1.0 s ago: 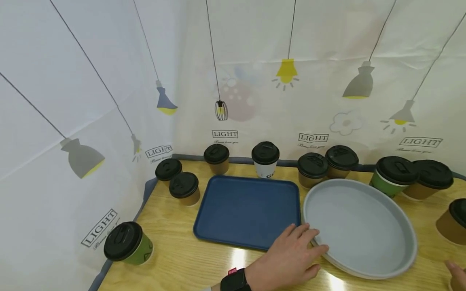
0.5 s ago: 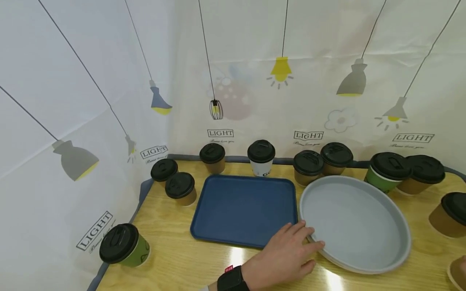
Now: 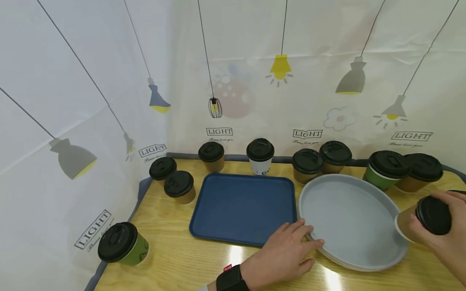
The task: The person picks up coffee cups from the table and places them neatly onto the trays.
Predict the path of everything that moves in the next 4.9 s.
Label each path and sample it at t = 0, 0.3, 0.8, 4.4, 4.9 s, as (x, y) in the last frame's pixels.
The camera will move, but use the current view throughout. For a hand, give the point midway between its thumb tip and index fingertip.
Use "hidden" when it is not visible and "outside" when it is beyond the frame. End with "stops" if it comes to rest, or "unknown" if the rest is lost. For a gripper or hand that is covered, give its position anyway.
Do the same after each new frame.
brown coffee cup with black lid: hidden (394, 209) (375, 209) (374, 190) (374, 190)
left hand: (316, 247) (316, 247) (314, 248) (306, 229) (307, 232)

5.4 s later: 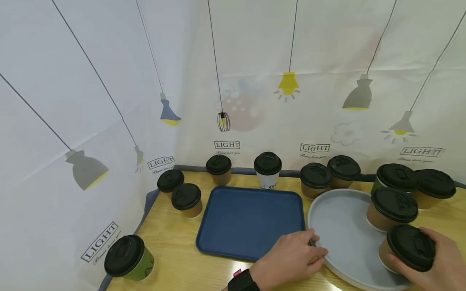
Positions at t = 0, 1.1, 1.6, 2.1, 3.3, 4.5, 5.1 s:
brown coffee cup with black lid: hidden (412, 247) (422, 233) stops
left hand: (321, 251) (323, 255) (325, 258) (330, 264) (314, 242) stops

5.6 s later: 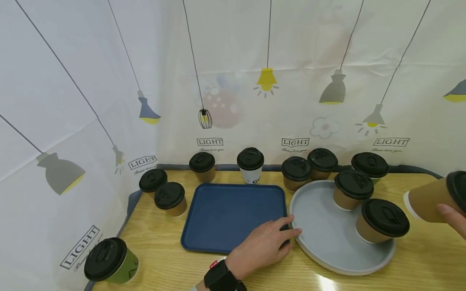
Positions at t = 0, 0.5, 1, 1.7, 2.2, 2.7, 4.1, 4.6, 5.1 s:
tall brown coffee cup with black lid: hidden (415, 218) (383, 240) (364, 247) (364, 248) (386, 240) stops
left hand: (294, 234) (294, 234) (294, 234) (294, 235) (294, 235) (294, 235) (314, 261) stops

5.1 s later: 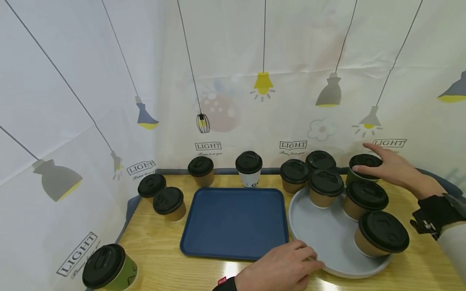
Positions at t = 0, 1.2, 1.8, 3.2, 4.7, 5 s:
green coffee cup with black lid: (363, 169) (370, 163) (401, 155) (370, 221) (364, 248) (361, 251)
left hand: (315, 266) (315, 268) (315, 267) (295, 242) stops
right hand: (353, 155) (361, 153) (399, 143) (359, 205) (336, 235) (367, 204)

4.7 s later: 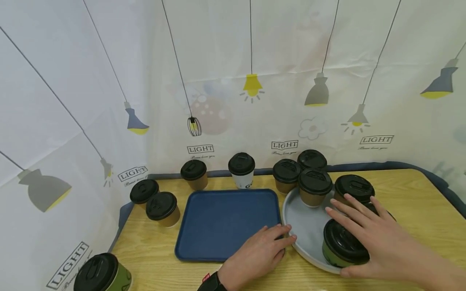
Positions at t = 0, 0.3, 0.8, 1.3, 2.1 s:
left hand: (290, 240) (290, 241) (292, 245) (283, 230) (275, 184)
right hand: (328, 233) (357, 201) (389, 201) (372, 205) (372, 215)

